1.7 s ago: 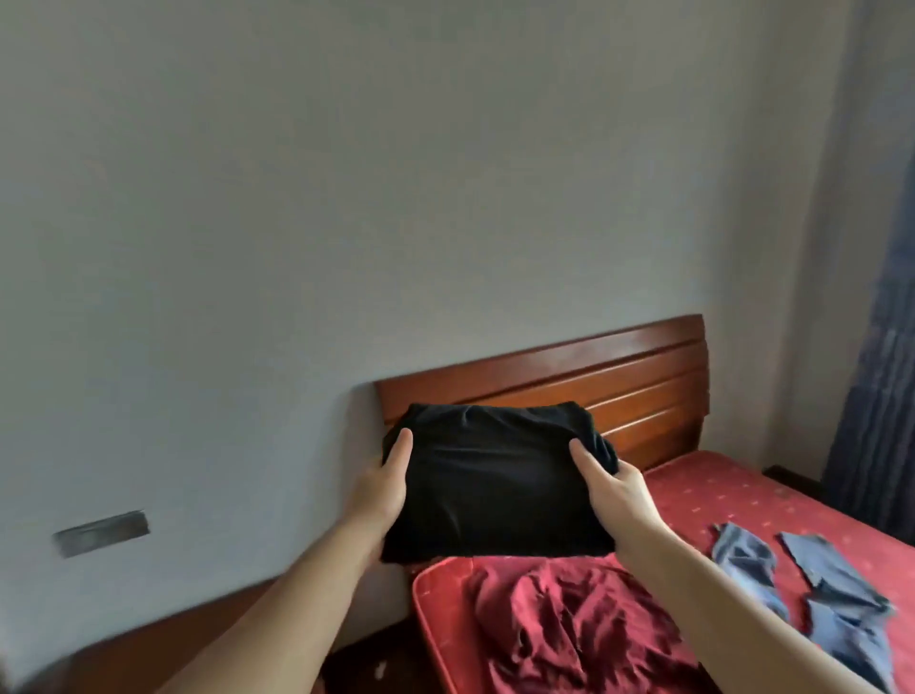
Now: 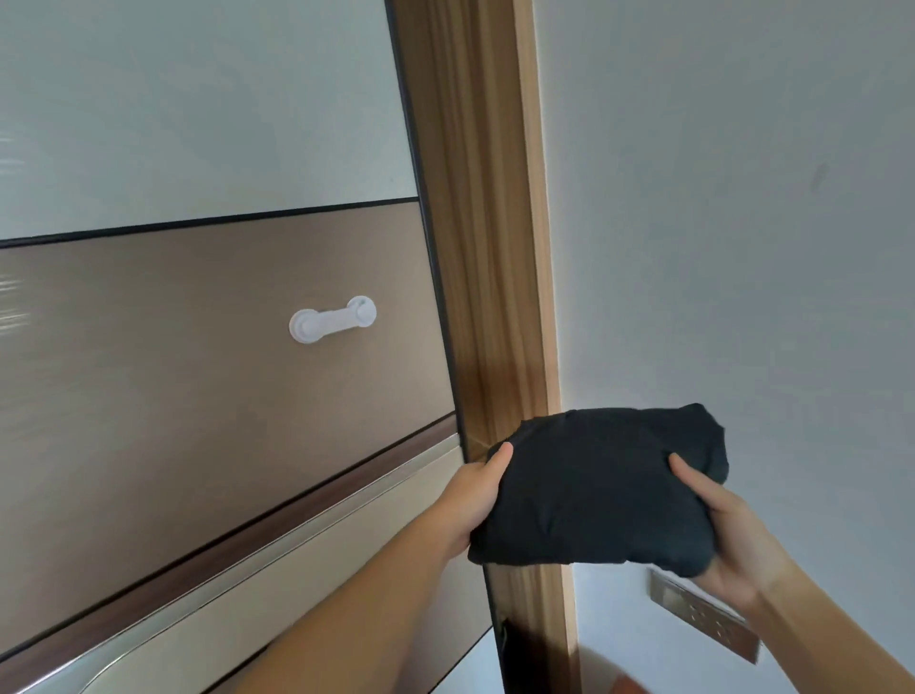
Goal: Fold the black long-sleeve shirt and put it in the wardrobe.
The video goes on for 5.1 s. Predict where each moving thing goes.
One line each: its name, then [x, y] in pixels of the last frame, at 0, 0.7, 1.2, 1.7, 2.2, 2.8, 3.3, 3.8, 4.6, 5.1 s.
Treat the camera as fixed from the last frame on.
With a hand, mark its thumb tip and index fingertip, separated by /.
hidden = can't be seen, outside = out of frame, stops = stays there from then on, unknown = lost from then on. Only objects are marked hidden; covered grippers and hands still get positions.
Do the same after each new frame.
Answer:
folded black shirt: [600, 486] [568, 407] [546, 436] [465, 479] [385, 524] [300, 570] [327, 581] [362, 559] [308, 483] [285, 461]
sliding wardrobe door: [229, 379] [280, 367] [189, 396] [56, 439] outside outside outside outside hidden hidden
left hand: [512, 445]/[519, 473] [473, 449]/[475, 422] unknown
right hand: [659, 462]/[626, 461] [625, 400]/[598, 403] [581, 414]/[556, 424] [501, 460]/[479, 458] [418, 491]/[398, 493] [338, 514]/[313, 527] [345, 520]/[324, 521] [399, 505]/[408, 525] [335, 505]/[328, 469] [315, 472]/[311, 447]

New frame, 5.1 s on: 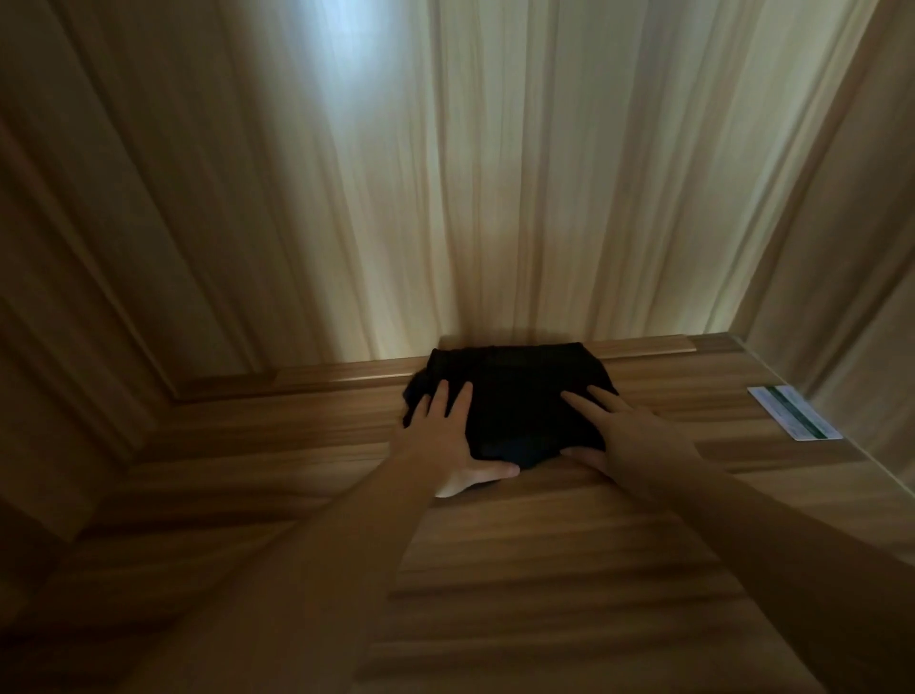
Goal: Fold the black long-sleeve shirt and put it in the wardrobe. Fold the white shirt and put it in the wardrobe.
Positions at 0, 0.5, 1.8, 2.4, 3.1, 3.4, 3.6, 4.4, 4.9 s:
left hand: [516, 468]/[469, 377] [584, 518]/[570, 413] unknown
right hand: [557, 445]/[562, 383] [712, 515]/[750, 422] unknown

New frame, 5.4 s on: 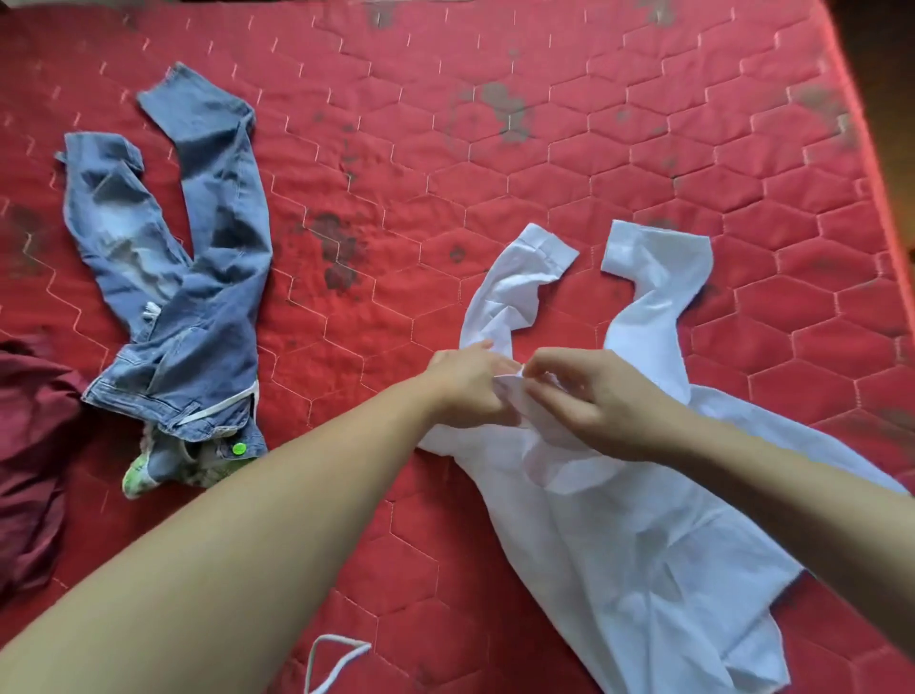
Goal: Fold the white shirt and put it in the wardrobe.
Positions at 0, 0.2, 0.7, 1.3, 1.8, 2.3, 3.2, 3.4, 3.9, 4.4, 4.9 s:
white button-up shirt: [629, 508] [647, 507] outside hidden hidden hidden hidden hidden hidden outside [617, 334]
left hand: [527, 412]/[521, 402] [537, 433]/[499, 424] unknown
right hand: [524, 378]/[535, 396] [654, 351]/[688, 372] outside unknown

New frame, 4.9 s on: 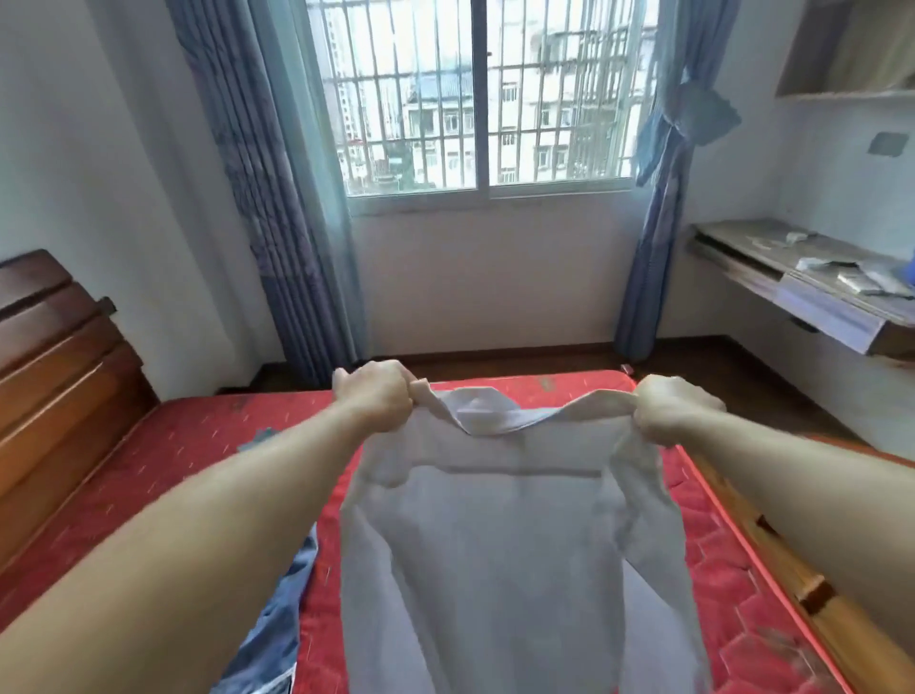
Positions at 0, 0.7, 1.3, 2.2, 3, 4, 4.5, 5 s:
white button-up shirt: [515, 558] [516, 447] outside outside outside outside outside outside
left hand: [414, 394]/[418, 404] [393, 443]/[422, 453] outside outside/[483, 664] [494, 611]/[489, 578] [497, 600]/[483, 565] [498, 604]/[485, 577] [497, 605]/[484, 580]
right hand: [652, 420]/[641, 425] [622, 462]/[599, 458] outside outside/[524, 672] [527, 603]/[534, 574] [532, 595]/[538, 609] [532, 538]/[542, 547] [527, 549]/[526, 541]

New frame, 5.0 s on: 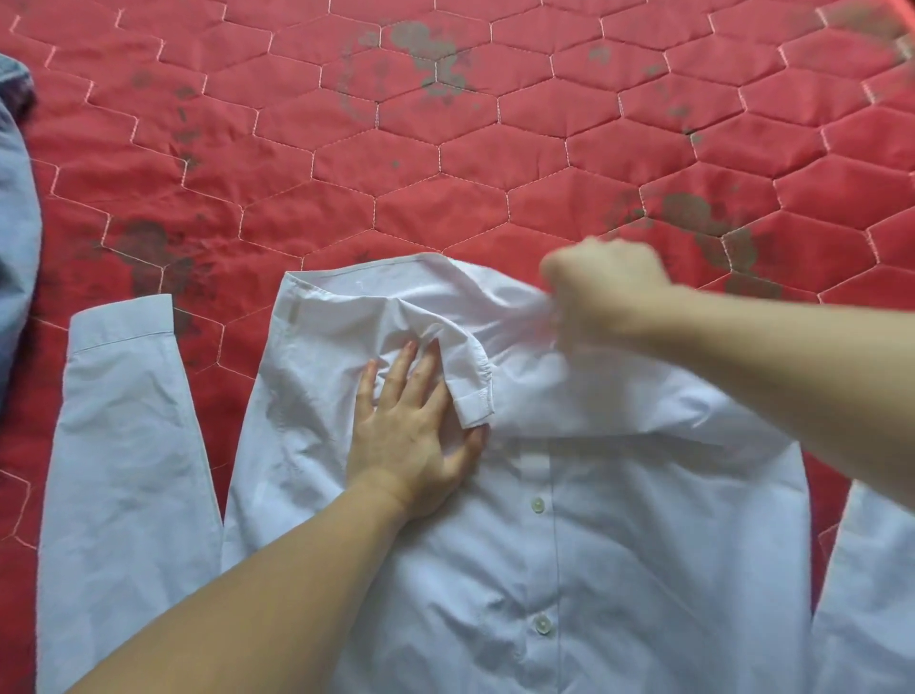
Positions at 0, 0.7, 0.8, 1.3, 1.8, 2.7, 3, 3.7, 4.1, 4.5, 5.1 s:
white button-up shirt: [532, 590] [532, 580] [534, 577] [536, 571] [528, 564] [529, 656] [529, 656] outside outside outside [514, 670]
left hand: [477, 424]/[451, 366] [477, 425]/[449, 371] [476, 424]/[450, 369] [478, 424]/[463, 358] [474, 424]/[463, 362] [475, 408]/[460, 348] outside/[611, 680] outside outside outside [659, 615]/[684, 632]
right hand: [562, 306]/[561, 287] [653, 284]/[648, 273] [512, 306]/[543, 307] [492, 273]/[477, 252] [365, 311]/[397, 320] [524, 554]/[524, 485] outside outside outside outside/[858, 662] [765, 441]/[773, 411]

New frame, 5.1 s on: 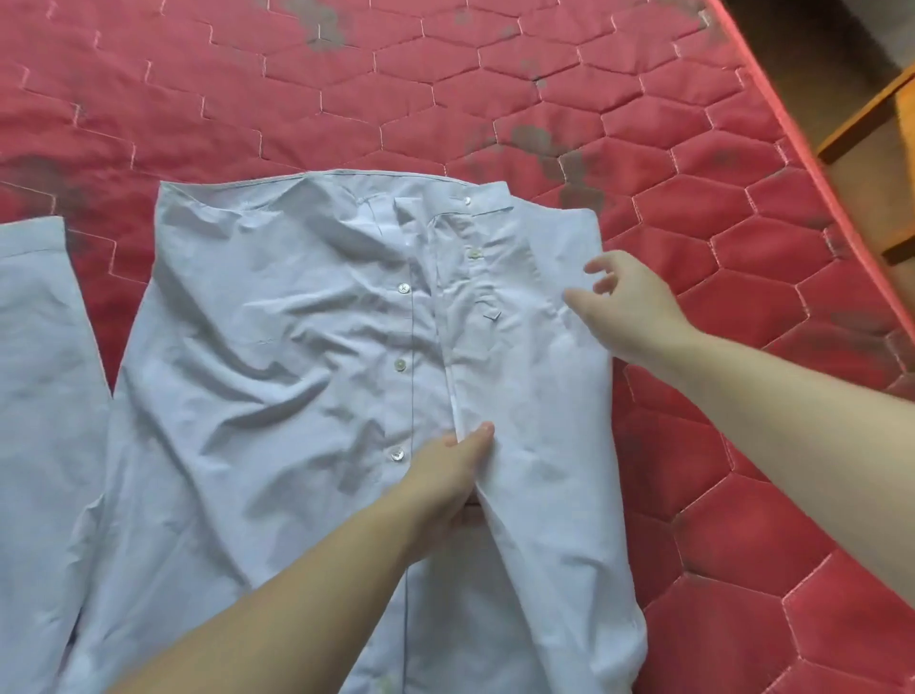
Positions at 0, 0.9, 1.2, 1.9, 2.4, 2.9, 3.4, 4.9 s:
white button-up shirt: [386, 501] [377, 568] [379, 554] [405, 546] [289, 591] [221, 591] [245, 642] [347, 581]
left hand: [493, 430]/[518, 446] outside/[602, 683] outside outside outside outside [49, 604]/[109, 495] outside
right hand: [565, 285]/[579, 270] [624, 612]/[617, 568] [676, 603]/[700, 561] [166, 651]/[174, 619] outside/[23, 501] outside [42, 338]/[54, 357] [54, 676]/[69, 669]

